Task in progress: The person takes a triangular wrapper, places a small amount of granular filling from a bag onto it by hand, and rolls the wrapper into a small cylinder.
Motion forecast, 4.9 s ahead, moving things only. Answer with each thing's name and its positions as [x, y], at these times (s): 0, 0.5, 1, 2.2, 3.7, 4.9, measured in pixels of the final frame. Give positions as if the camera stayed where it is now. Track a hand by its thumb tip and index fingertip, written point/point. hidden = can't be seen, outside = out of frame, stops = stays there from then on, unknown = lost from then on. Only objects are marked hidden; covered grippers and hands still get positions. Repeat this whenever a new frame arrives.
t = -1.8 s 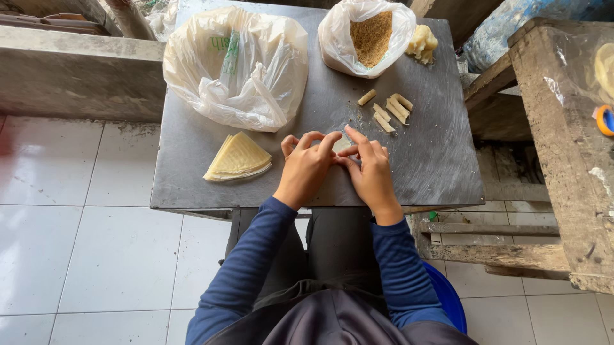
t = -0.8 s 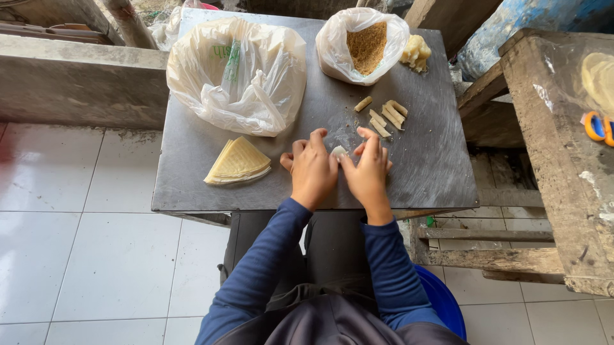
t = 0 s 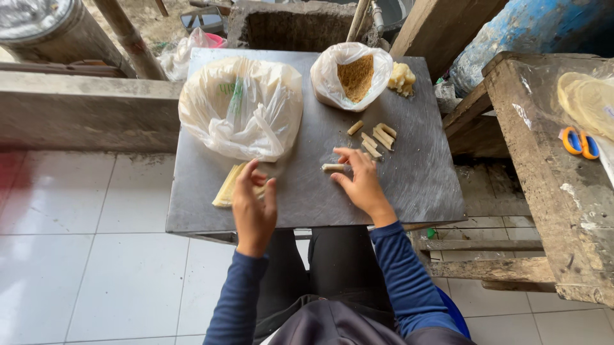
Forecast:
thin triangular pastry wrapper: [334, 167] [335, 162] [346, 157] [339, 154] [384, 149] [379, 141]
left hand: [272, 181]/[254, 160] [237, 175]/[214, 162] [237, 180]/[217, 169] [238, 187]/[209, 171] [262, 201]/[258, 183] [252, 194]/[241, 177]
right hand: [332, 176]/[336, 151] [334, 161]/[336, 146] [344, 161]/[353, 144] [337, 158]/[345, 145] [384, 152]/[391, 141] [379, 150]/[386, 139]

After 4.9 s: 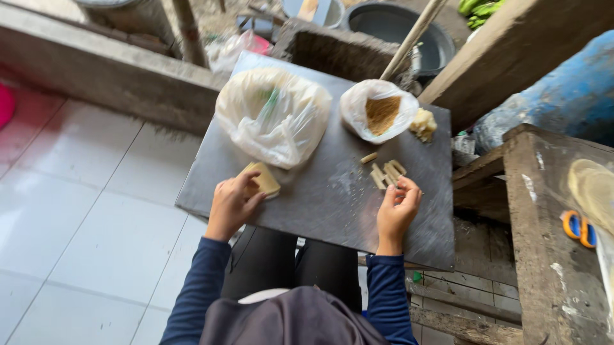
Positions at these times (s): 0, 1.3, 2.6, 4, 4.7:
thin triangular pastry wrapper: [261, 177] [329, 180] [337, 192] stops
left hand: [261, 193]/[256, 175] [334, 202]/[341, 191] [344, 224]/[349, 209] [335, 216]/[338, 201] [319, 202]/[322, 191]
right hand: [391, 186]/[400, 178] [392, 185]/[400, 177] [355, 192]/[340, 175] [410, 136]/[407, 116] [374, 118]/[380, 88]

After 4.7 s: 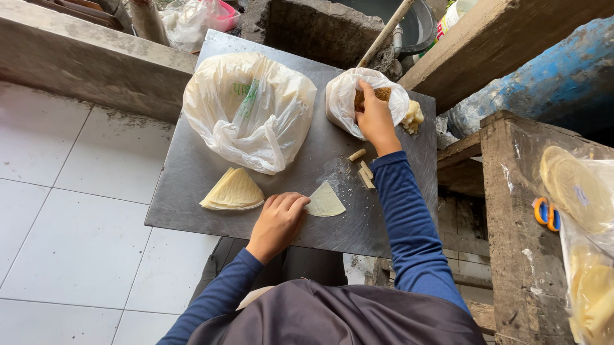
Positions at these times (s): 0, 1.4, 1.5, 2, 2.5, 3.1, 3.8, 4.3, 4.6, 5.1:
left hand: [304, 212]/[307, 201] [305, 214]/[303, 195] [304, 214]/[303, 193] [305, 211]/[305, 190] [304, 206]/[310, 188] [321, 213]/[321, 189] [315, 208]/[322, 186] [323, 220]/[325, 197] [324, 212]/[328, 196] [323, 201]/[326, 185]
right hand: [355, 113]/[362, 80] [349, 181]/[347, 154] [334, 195]/[332, 168] [320, 207]/[315, 186] [332, 203]/[333, 188] [343, 210]/[347, 190] [332, 207]/[342, 189] [329, 205]/[342, 187] [328, 204]/[336, 184] [327, 200]/[332, 178]

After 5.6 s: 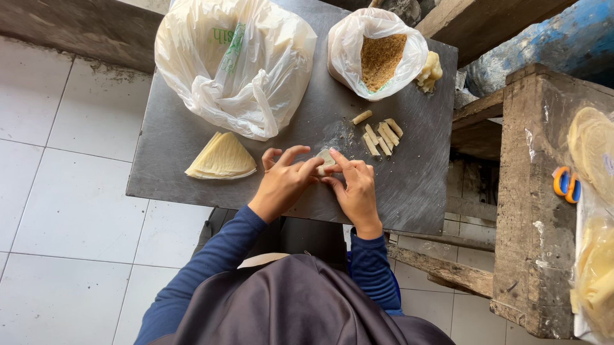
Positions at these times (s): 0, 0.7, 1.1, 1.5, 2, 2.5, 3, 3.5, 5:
thin triangular pastry wrapper: [325, 161] [323, 160] [322, 158] [324, 159] [323, 146] [319, 146] [345, 125] hidden hidden
thin triangular pastry wrapper: hidden hidden hidden hidden hidden hidden hidden [227, 153] [349, 141]
left hand: [314, 174]/[320, 160] [310, 172]/[318, 161] [316, 161]/[312, 145] [311, 166]/[320, 154] [321, 144]/[314, 121] [301, 150]/[304, 126] [221, 168]/[190, 143] [209, 171]/[199, 153] [272, 163]/[261, 141]
right hand: [326, 175]/[331, 150] [323, 172]/[334, 148] [323, 165]/[336, 135] [322, 170]/[331, 145] [324, 144]/[345, 122] [323, 151]/[336, 124] [349, 129]/[359, 113] [296, 156]/[301, 139] [358, 145]/[358, 134]

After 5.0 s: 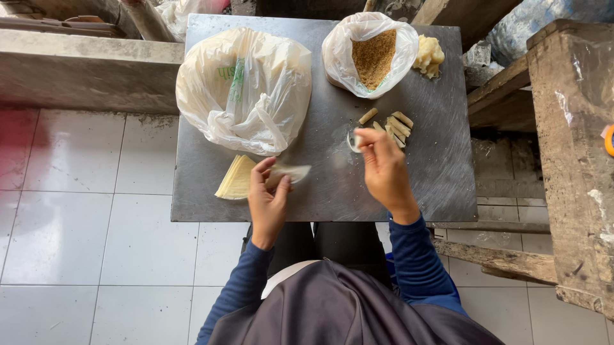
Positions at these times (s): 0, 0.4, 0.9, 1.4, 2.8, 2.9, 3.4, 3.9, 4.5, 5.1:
thin triangular pastry wrapper: [354, 143] [381, 148] [341, 163] [338, 168] [337, 172] [338, 170] [337, 169] [328, 169] [338, 173] [339, 173]
left hand: [287, 177]/[275, 158] [291, 181]/[286, 157] [273, 184]/[271, 165] [319, 194]/[321, 175] [340, 210]/[341, 185] stops
right hand: [364, 145]/[361, 134] [396, 140]/[399, 127] [331, 185]/[320, 170] [342, 187]/[333, 174] [353, 164]/[335, 150] [356, 161]/[339, 145] [356, 165]/[348, 150] [337, 167]/[334, 159] [364, 167]/[341, 161] [367, 74]/[371, 24]

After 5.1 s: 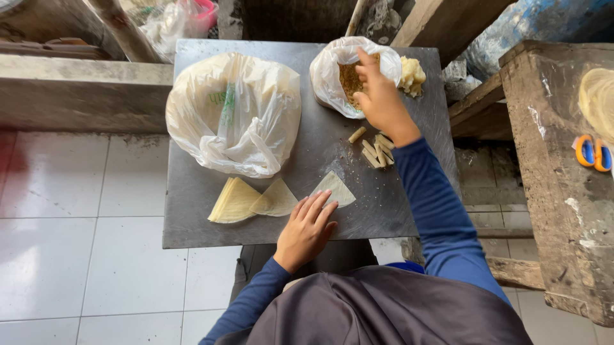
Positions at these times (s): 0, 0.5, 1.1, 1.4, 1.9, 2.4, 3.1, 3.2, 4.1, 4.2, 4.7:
thin triangular pastry wrapper: [334, 190] [334, 190] [334, 190] [334, 190] [322, 195] [330, 191] [335, 188] [336, 189] [334, 187] stops
left hand: [333, 225]/[335, 203] [331, 222]/[332, 202] [329, 221]/[330, 203] [324, 218]/[324, 200] [313, 205]/[307, 184] [313, 198]/[317, 183] [336, 208]/[337, 186] [335, 209]/[337, 188] [331, 208]/[337, 185] [332, 208]/[336, 184] [331, 200]/[329, 175]
right hand: [356, 93]/[357, 46] [352, 96]/[343, 58] [356, 82]/[357, 47] [357, 122]/[348, 90] [325, 193]/[313, 167] [341, 191]/[334, 171] [352, 196]/[352, 176] [350, 196]/[352, 175] [340, 195]/[346, 176] [337, 197]/[342, 176] [336, 202]/[343, 169]

